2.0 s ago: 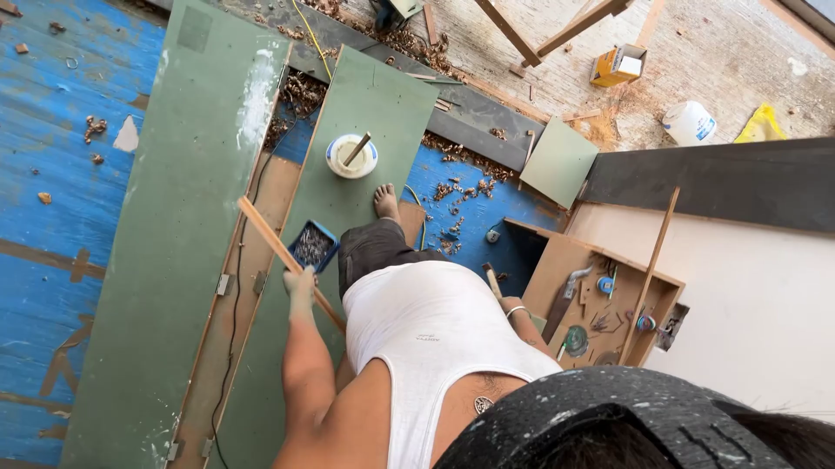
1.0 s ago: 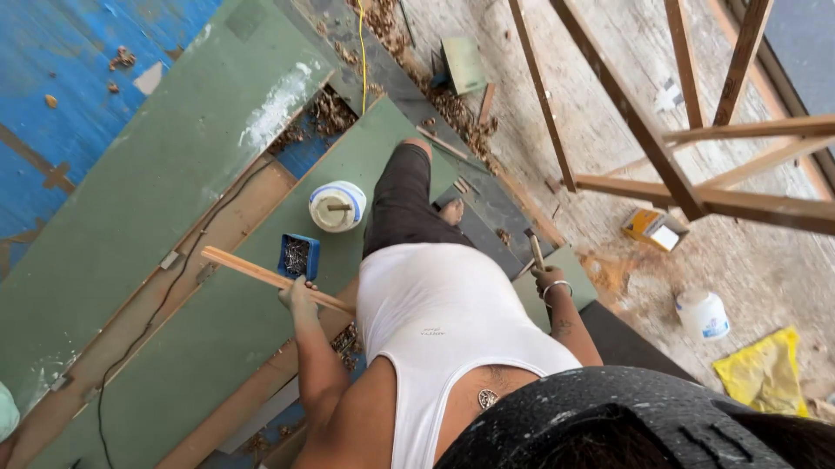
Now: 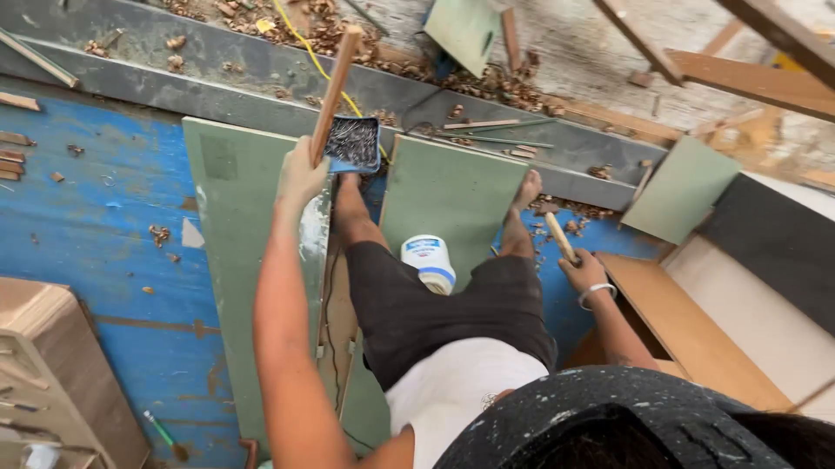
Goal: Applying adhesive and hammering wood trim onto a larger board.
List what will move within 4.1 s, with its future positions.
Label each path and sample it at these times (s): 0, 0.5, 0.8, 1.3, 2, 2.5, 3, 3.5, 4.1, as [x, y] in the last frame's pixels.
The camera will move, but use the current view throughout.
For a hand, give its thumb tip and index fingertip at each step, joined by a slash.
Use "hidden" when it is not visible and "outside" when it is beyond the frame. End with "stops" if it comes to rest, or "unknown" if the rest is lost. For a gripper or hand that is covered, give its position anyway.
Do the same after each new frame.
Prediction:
wooden trim strip: [324, 128] [325, 130] [352, 136] [356, 146] [369, 120] [370, 122] [363, 129] [334, 106] [362, 149]
wooden trim strip: [327, 124] [332, 125] [358, 132] [363, 140] [375, 112] [377, 113] [386, 97] stops
blue box of nails: [351, 143] [360, 110] [383, 119] [381, 109] hidden hidden hidden hidden hidden
wooden-handled hammer: [561, 238] [510, 205] [501, 197] [522, 162] [516, 135] [510, 130] stops
left hand: [326, 158]/[315, 142] [344, 141]/[334, 135] [365, 143]/[355, 133] [367, 129]/[355, 120] [360, 93]/[352, 88] [364, 94]/[359, 92] [356, 89]/[355, 89] [357, 122]/[361, 123] [373, 146]/[377, 147]
right hand: [559, 263]/[570, 257] [512, 224]/[521, 221] [498, 215]/[505, 206] [519, 180]/[529, 175] [518, 143]/[514, 136] [503, 141]/[502, 134] [474, 145]/[479, 148] [385, 164]/[388, 149] [431, 288]/[430, 269]

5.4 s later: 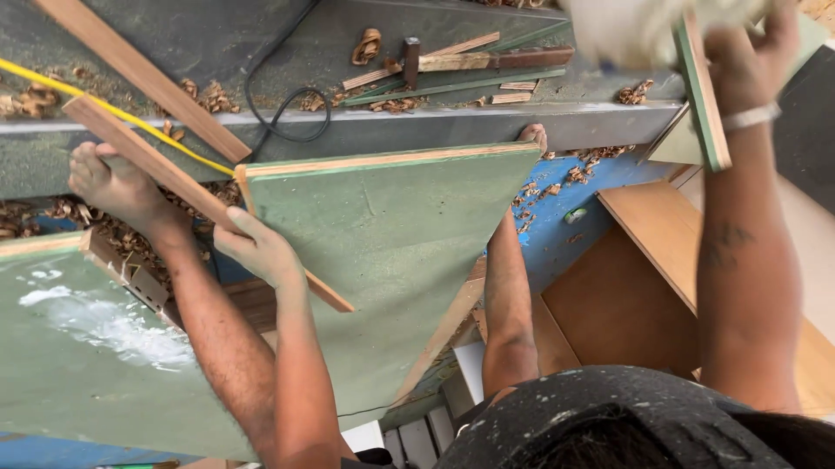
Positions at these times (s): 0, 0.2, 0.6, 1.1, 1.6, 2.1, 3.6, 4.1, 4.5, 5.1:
wooden trim strip: [209, 205] [200, 220] [214, 229] [217, 233] [225, 244] [216, 250] [208, 240] [211, 241] stops
green-sided glue applicator stick: [701, 85] [687, 44] hidden hidden hidden hidden hidden [678, 86] [652, 82] [634, 165]
left hand: [241, 207]/[243, 215] [242, 217]/[228, 220] [250, 229]/[229, 241] [245, 234]/[223, 251] [258, 243]/[236, 234] [247, 249]/[223, 256] stops
right hand: [720, 50]/outside [706, 9]/outside [709, 62]/[708, 34] [677, 76]/[670, 66] [275, 247]/[237, 215] [634, 184]/[642, 179] [706, 32]/[699, 30] [635, 177]/[653, 157] [599, 120]/[629, 100] [605, 204]/[597, 189]

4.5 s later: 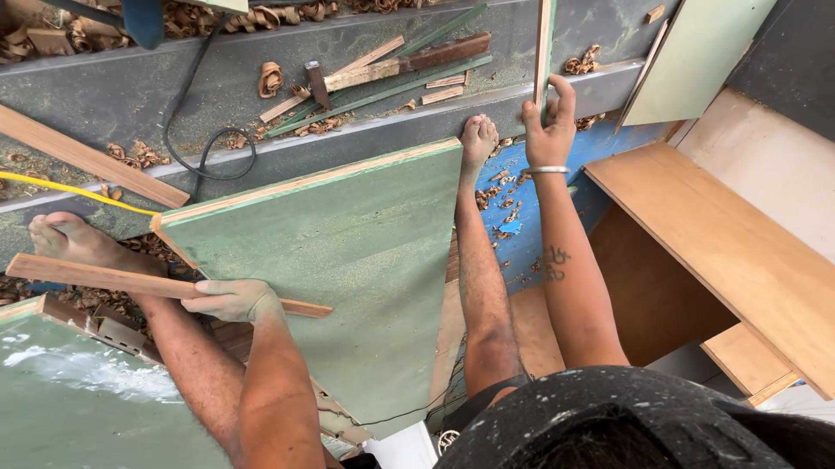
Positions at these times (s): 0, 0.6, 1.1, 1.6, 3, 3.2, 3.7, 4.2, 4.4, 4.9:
wooden trim strip: [167, 288] [168, 289] [175, 283] [184, 273] [182, 272] [176, 275] [168, 278] [163, 276] [163, 273] [151, 278]
green-sided glue applicator stick: [544, 59] [516, 151] [479, 204] [461, 254] [508, 221] [498, 206] [481, 193] [523, 215] [539, 201] [468, 220]
left hand: [200, 283]/[185, 292] [201, 287]/[186, 293] [214, 284]/[199, 294] [221, 281]/[209, 284] [226, 281]/[212, 285] [224, 281]/[209, 286] [221, 284]/[205, 288] [218, 284]/[201, 291] [219, 282]/[203, 287] [198, 291]/[186, 296]
right hand: [525, 102]/[550, 76] [524, 193]/[515, 177] [503, 252]/[492, 219] [462, 270]/[448, 236] [493, 223]/[487, 191] [494, 217]/[477, 186] [485, 206]/[469, 180] [517, 221]/[503, 192] [526, 205]/[510, 179] [470, 207]/[465, 176]

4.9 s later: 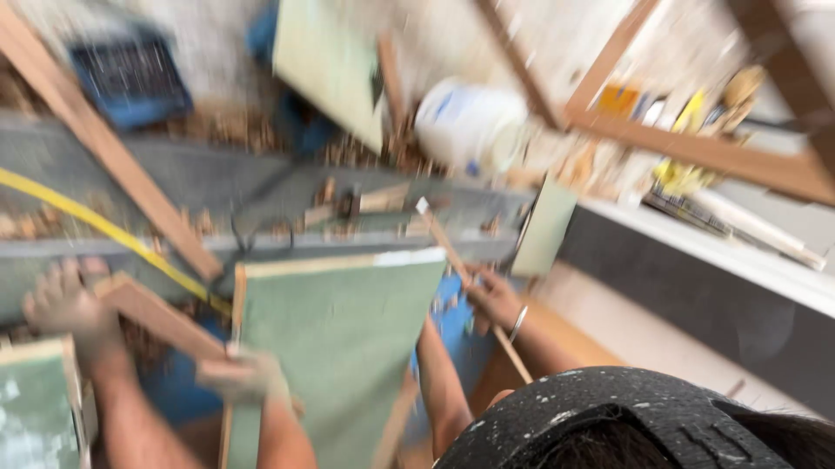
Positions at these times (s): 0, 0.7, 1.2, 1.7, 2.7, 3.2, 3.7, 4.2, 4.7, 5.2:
green-sided glue applicator stick: [474, 289] [409, 309] [422, 317] [489, 301] [385, 344] [489, 296] [429, 278] [454, 315] [386, 314] [351, 325]
right hand: [478, 279]/[471, 262] [401, 313]/[405, 287] [417, 320]/[416, 293] [472, 285]/[466, 273] [389, 331]/[386, 302] [471, 279]/[465, 270] [421, 280]/[419, 261] [444, 316]/[441, 293] [373, 296]/[364, 282] [353, 331]/[355, 300]

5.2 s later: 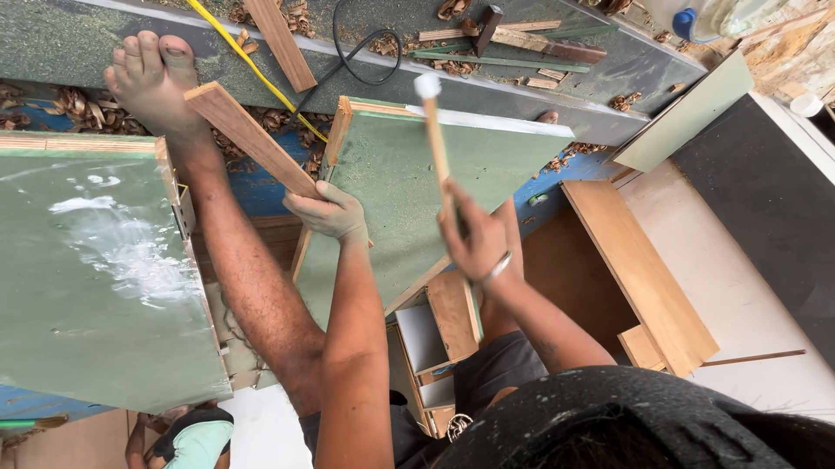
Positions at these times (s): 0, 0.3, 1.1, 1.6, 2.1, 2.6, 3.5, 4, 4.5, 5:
wooden trim strip: [271, 159] [267, 152] [281, 151] [278, 148] [274, 156] [265, 160] [251, 111] [251, 120] [232, 90] [234, 101]
green-sided glue applicator stick: [450, 202] [517, 212] [430, 163] [498, 211] [408, 223] [743, 108] hidden hidden hidden hidden
left hand: [317, 183]/[290, 182] [316, 182]/[290, 180] [320, 180]/[298, 177] [321, 179]/[298, 177] [317, 181]/[295, 179] [315, 175]/[283, 181] [229, 111]/[249, 101] [226, 78]/[233, 68] [232, 78]/[225, 71] [222, 77]/[217, 77]
right hand: [450, 209]/[462, 173] [505, 213]/[510, 179] [416, 169]/[421, 135] [480, 206]/[485, 172] [419, 236]/[401, 198] [727, 139]/[744, 117] [472, 223]/[486, 200] [442, 215]/[448, 199] [442, 210]/[445, 194] [434, 208]/[433, 197]

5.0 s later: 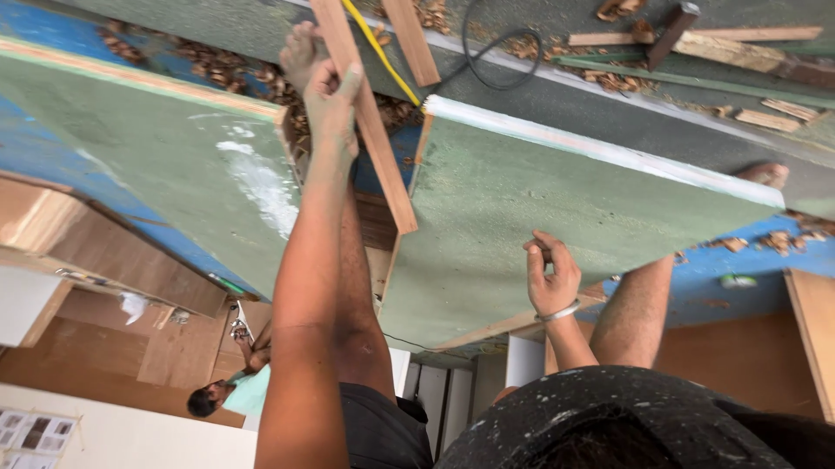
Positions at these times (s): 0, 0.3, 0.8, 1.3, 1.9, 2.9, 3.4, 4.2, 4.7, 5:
wooden trim strip: [361, 91] [360, 100] [369, 115] [380, 145] [423, 180] [556, 122] [577, 139] [572, 138] [599, 146] [601, 150]
left hand: [355, 68]/[354, 68] [353, 77]/[356, 75] [351, 86]/[355, 75] [358, 141]/[373, 114] [447, 213]/[441, 207] [416, 90]/[393, 43] [437, 121]/[416, 94] [440, 125]/[419, 78] [429, 124]/[402, 86] [428, 125]/[390, 81]
right hand: [533, 246]/[537, 233] [527, 249]/[527, 244] [534, 246]/[533, 242] [525, 266]/[514, 251] [508, 301]/[504, 255] [702, 198]/[702, 175] [704, 191]/[705, 166] [703, 187]/[707, 165] [687, 190]/[699, 163] [685, 193]/[695, 168]

